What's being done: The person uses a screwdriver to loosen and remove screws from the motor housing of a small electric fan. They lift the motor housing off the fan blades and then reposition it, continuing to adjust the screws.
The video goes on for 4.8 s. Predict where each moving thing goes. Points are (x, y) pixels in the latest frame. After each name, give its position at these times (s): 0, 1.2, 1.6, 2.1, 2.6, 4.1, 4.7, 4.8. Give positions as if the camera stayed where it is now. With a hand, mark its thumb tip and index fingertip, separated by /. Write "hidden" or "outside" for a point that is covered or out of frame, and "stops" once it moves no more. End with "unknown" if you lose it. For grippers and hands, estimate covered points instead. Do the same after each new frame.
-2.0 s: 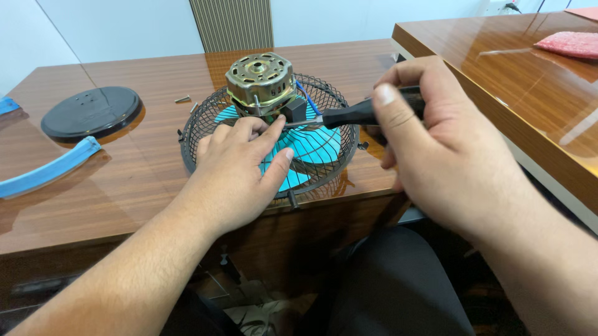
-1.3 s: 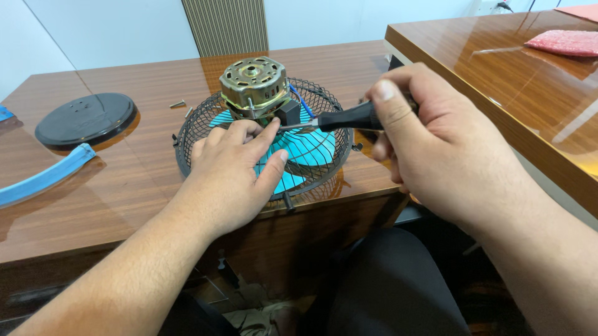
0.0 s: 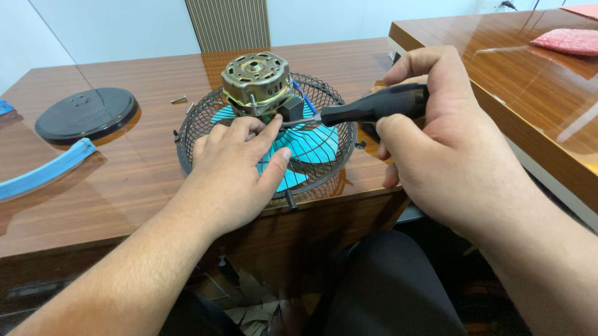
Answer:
right hand: (386, 117)/(390, 81) (379, 108)/(383, 96) (379, 124)/(378, 82) (383, 122)/(384, 84) (388, 125)/(387, 86) (383, 116)/(381, 82) (390, 121)/(374, 79) (387, 114)/(382, 90)

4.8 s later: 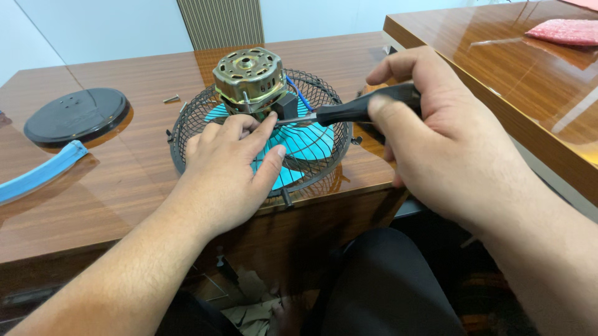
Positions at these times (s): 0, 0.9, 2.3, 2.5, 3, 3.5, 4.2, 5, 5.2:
right hand: (382, 110)/(375, 86) (378, 116)/(372, 79) (386, 85)/(370, 99) (375, 96)/(372, 79) (374, 103)/(370, 89) (373, 91)/(360, 95) (375, 117)/(375, 79) (371, 104)/(373, 95) (373, 92)/(361, 99)

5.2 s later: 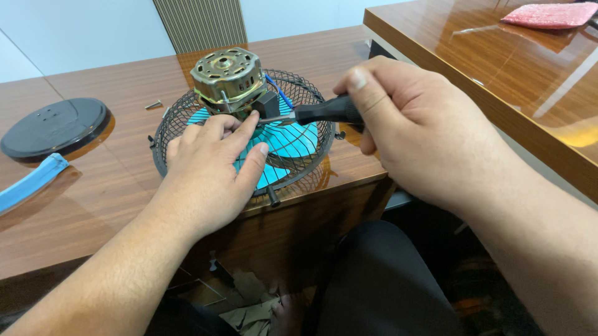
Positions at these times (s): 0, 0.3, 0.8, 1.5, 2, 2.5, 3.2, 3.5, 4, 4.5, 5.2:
right hand: (351, 85)/(341, 93) (343, 110)/(345, 73) (354, 109)/(350, 69) (347, 101)/(352, 82) (355, 127)/(334, 86) (348, 109)/(344, 80) (341, 107)/(345, 77) (346, 100)/(341, 79) (353, 102)/(347, 106) (352, 84)/(342, 97) (350, 100)/(345, 93)

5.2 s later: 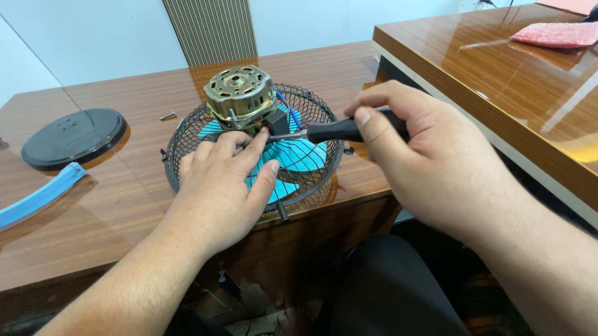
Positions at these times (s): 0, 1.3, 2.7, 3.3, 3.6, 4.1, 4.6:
black-handled screwdriver: (341, 130) (339, 121) (335, 126) stops
left hand: (273, 165)/(263, 134) (274, 184)/(260, 136) (284, 191)/(261, 133) stops
right hand: (360, 119)/(355, 112) (366, 130)/(362, 94) (355, 112)/(355, 108) (358, 108)/(351, 108) (358, 140)/(348, 99) (353, 138)/(350, 105) (354, 140)/(354, 102)

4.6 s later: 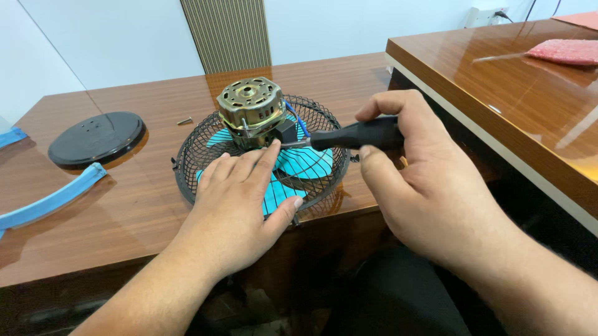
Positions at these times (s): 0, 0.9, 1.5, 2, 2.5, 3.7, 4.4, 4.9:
black-handled screwdriver: (346, 137) (347, 140) (398, 81) (387, 96) (389, 93) (401, 87) (417, 116) (417, 115)
caged fan with blue blades and metal motor: (260, 141) (259, 142) (250, 147) (256, 148) (258, 158) (263, 167) (266, 168) (268, 170)
left hand: (296, 201)/(273, 141) (296, 201)/(273, 142) (294, 211)/(272, 144) (237, 173)/(215, 140) (261, 206)/(235, 179) (265, 208)/(237, 176) (288, 168)/(225, 93) (286, 153)/(235, 86)
right hand: (367, 153)/(369, 116) (365, 131)/(366, 121) (451, 58)/(446, 54) (434, 70)/(428, 62) (448, 66)/(439, 66) (474, 59)/(449, 70) (475, 74)/(462, 87) (482, 68)/(464, 86)

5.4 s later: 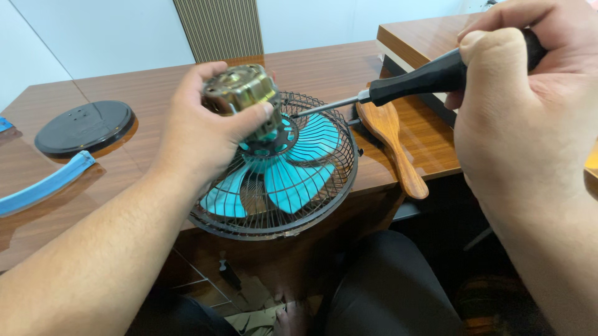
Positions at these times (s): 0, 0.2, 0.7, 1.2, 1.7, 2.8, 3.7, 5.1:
black-handled screwdriver: (419, 81) (419, 80) (409, 85) (371, 97) (371, 104) (403, 75) (397, 75) (365, 106)
caged fan with blue blades and metal motor: (264, 144) (258, 137) (253, 134) (252, 134) (248, 128) (253, 143) (254, 141) (259, 135)
left hand: (270, 111)/(230, 66) (252, 99)/(211, 61) (251, 100)/(210, 53) (241, 96)/(201, 62) (235, 90)/(197, 66) (266, 125)/(229, 76) (229, 157)/(179, 78) (200, 221)/(193, 194)
right hand: (490, 34)/(471, 55) (490, 35)/(471, 54) (467, 40)/(457, 56) (401, 72)/(405, 72) (401, 81)/(401, 78) (448, 48)/(452, 46) (445, 47)/(450, 45) (394, 92)/(400, 93)

